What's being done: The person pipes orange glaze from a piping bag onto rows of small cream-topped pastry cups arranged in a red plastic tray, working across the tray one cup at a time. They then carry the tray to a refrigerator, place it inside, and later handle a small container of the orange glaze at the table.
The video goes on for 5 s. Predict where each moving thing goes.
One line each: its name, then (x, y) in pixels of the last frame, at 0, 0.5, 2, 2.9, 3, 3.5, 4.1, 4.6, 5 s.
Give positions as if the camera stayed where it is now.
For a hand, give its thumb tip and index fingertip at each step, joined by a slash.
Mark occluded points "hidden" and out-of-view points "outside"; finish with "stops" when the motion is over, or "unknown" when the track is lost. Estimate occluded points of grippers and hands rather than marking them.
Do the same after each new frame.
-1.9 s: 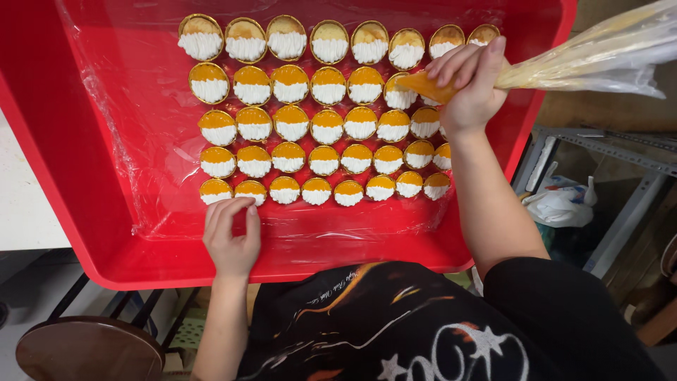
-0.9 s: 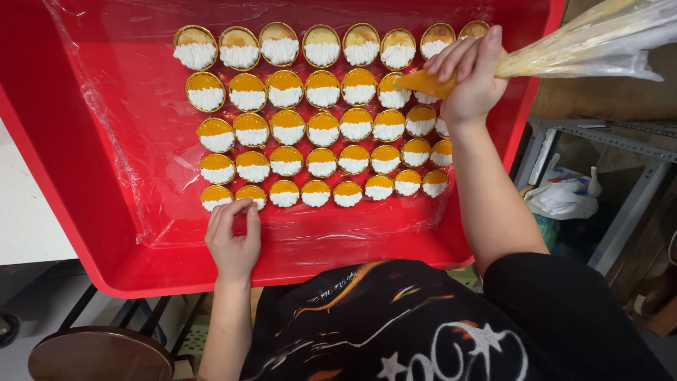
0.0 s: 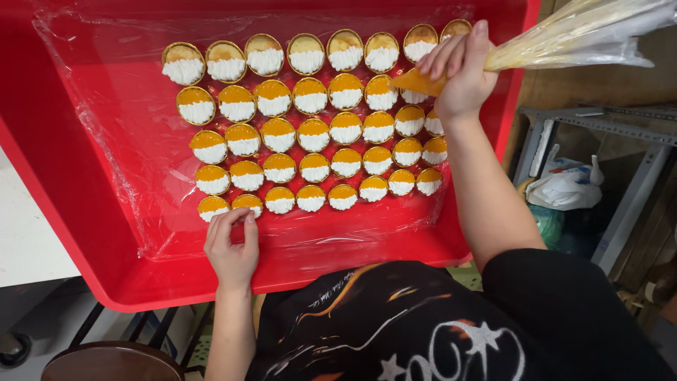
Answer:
clear piping bag of orange glaze: (506, 57) (505, 58) (521, 54) (525, 53) (525, 54) (529, 50) (534, 48) (556, 51) (529, 54)
right hand: (490, 27)/(460, 71) (488, 30)/(459, 75) (508, 24)/(473, 69) (513, 24)/(477, 69) (515, 25)/(477, 69) (515, 23)/(480, 68) (524, 19)/(488, 62) (542, 22)/(503, 64) (510, 27)/(481, 71)

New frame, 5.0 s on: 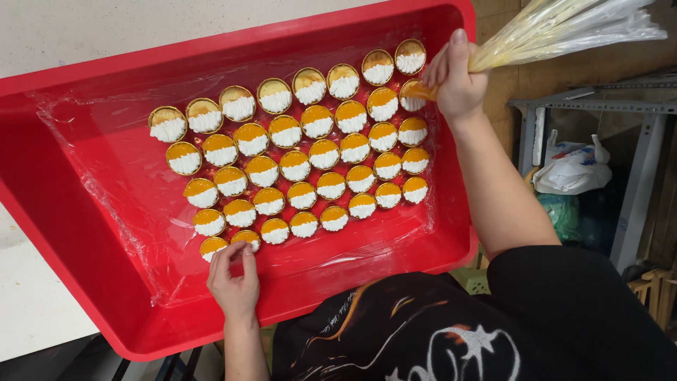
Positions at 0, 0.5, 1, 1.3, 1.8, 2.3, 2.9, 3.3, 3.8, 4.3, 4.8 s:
clear piping bag of orange glaze: (489, 56) (488, 58) (490, 49) (487, 48) (488, 45) (491, 44) (547, 54) (469, 62) (319, 48) (287, 54) (289, 54)
left hand: (247, 248)/(242, 243) (247, 248)/(242, 244) (246, 249)/(242, 246) (246, 248)/(242, 245) (247, 248)/(243, 245) (247, 247)/(243, 244) (251, 233)/(248, 230) (249, 216)/(245, 214) (235, 181)/(230, 174) (251, 198)/(250, 187) (255, 202)/(254, 192)
right hand: (465, 36)/(449, 79) (465, 37)/(445, 79) (468, 28)/(446, 67) (462, 27)/(447, 66) (464, 25)/(448, 63) (466, 23)/(452, 65) (531, 22)/(498, 59) (461, 23)/(412, 31) (298, 30)/(291, 76) (254, 45)/(271, 89) (258, 45)/(273, 89)

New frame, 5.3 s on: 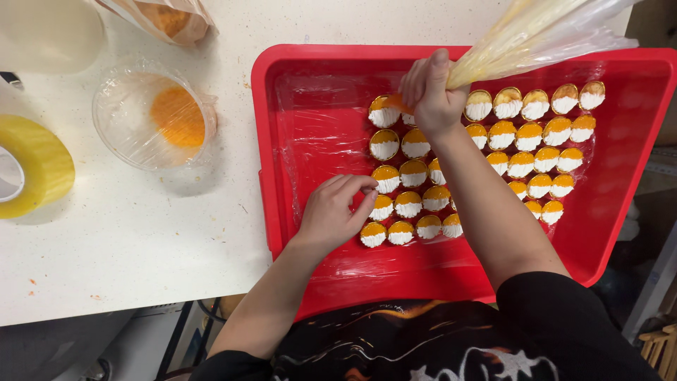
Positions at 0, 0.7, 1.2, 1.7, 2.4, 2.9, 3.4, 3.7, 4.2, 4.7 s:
clear piping bag of orange glaze: (463, 70) (465, 66) (467, 66) (471, 66) (500, 74) (486, 75) stops
left hand: (372, 195)/(371, 186) (369, 194)/(368, 185) (368, 194)/(367, 186) (366, 195)/(365, 186) (362, 193)/(361, 184) (361, 193)/(360, 183) stops
right hand: (444, 56)/(422, 94) (447, 51)/(422, 90) (447, 51)/(424, 93) (452, 51)/(426, 94) (482, 57)/(456, 98) (468, 57)/(442, 99) (473, 56)/(445, 96) stops

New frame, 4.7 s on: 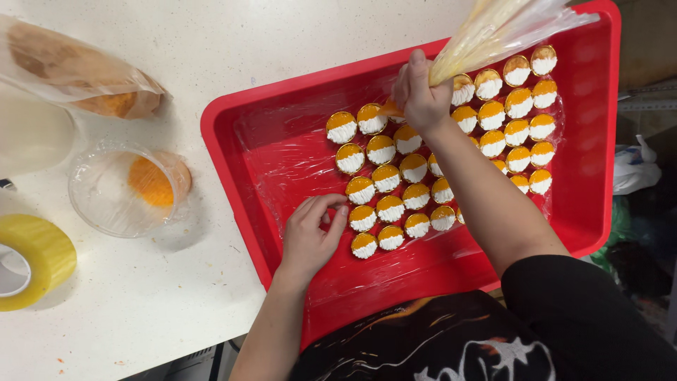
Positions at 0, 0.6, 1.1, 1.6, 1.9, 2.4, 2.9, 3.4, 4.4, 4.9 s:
clear piping bag of orange glaze: (443, 67) (444, 62) (471, 58) (462, 56) (467, 57) (467, 56) (471, 49) (469, 47) (478, 55) (482, 54)
left hand: (345, 210)/(341, 200) (343, 209)/(339, 199) (340, 207)/(336, 199) (339, 207)/(336, 199) (339, 208)/(336, 198) (338, 208)/(334, 199) (336, 209)/(334, 199) (333, 208)/(330, 198) (318, 204)/(315, 195) (320, 204)/(316, 194)
right hand: (420, 53)/(410, 93) (423, 50)/(412, 90) (452, 42)/(434, 85) (441, 42)/(426, 81) (448, 41)/(429, 80) (445, 40)/(432, 78) (450, 31)/(435, 71) (447, 29)/(435, 73) (458, 37)/(445, 77) (463, 35)/(451, 74)

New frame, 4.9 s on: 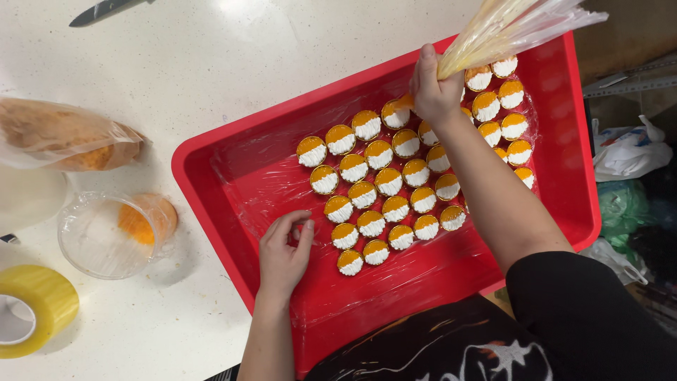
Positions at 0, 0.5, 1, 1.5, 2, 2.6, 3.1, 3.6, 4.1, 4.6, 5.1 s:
clear piping bag of orange glaze: (451, 61) (453, 61) (464, 58) (517, 62) (559, 134) (534, 121) (540, 132) (526, 119) (508, 107) (520, 32) (472, 54)
left hand: (311, 224)/(306, 214) (310, 224)/(305, 214) (309, 224)/(305, 214) (309, 206)/(305, 198) (494, 198)/(475, 158) (479, 171)/(463, 165) (483, 198)/(468, 170) (467, 167)/(451, 137) (437, 135)/(438, 123) (394, 209)/(387, 195) (382, 218)/(381, 214)
right hand: (429, 47)/(424, 84) (431, 45)/(426, 83) (442, 41)/(434, 78) (496, 40)/(468, 75) (527, 138)/(468, 142) (523, 112)/(449, 128) (515, 132)/(451, 151) (516, 107)/(444, 105) (488, 92)/(437, 97) (517, 11)/(482, 54) (458, 40)/(444, 81)

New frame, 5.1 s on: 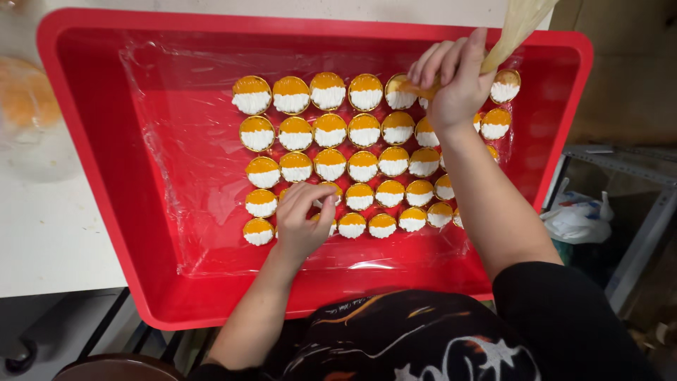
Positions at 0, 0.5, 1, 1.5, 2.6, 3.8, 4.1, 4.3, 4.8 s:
clear piping bag of orange glaze: (494, 57) (490, 59) (496, 66) (499, 60) (509, 61) (548, 69) (531, 68) (535, 68) (539, 66)
left hand: (331, 195)/(331, 190) (336, 195)/(335, 191) (338, 195)/(336, 192) (339, 195)/(337, 190) (344, 198)/(343, 194) (337, 196)/(336, 193) stops
right hand: (487, 33)/(454, 75) (479, 35)/(450, 78) (487, 40)/(453, 79) (485, 37)/(454, 80) (499, 37)/(469, 79) (542, 45)/(500, 83) (522, 47)/(485, 86) (527, 43)/(488, 83) (531, 41)/(492, 82)

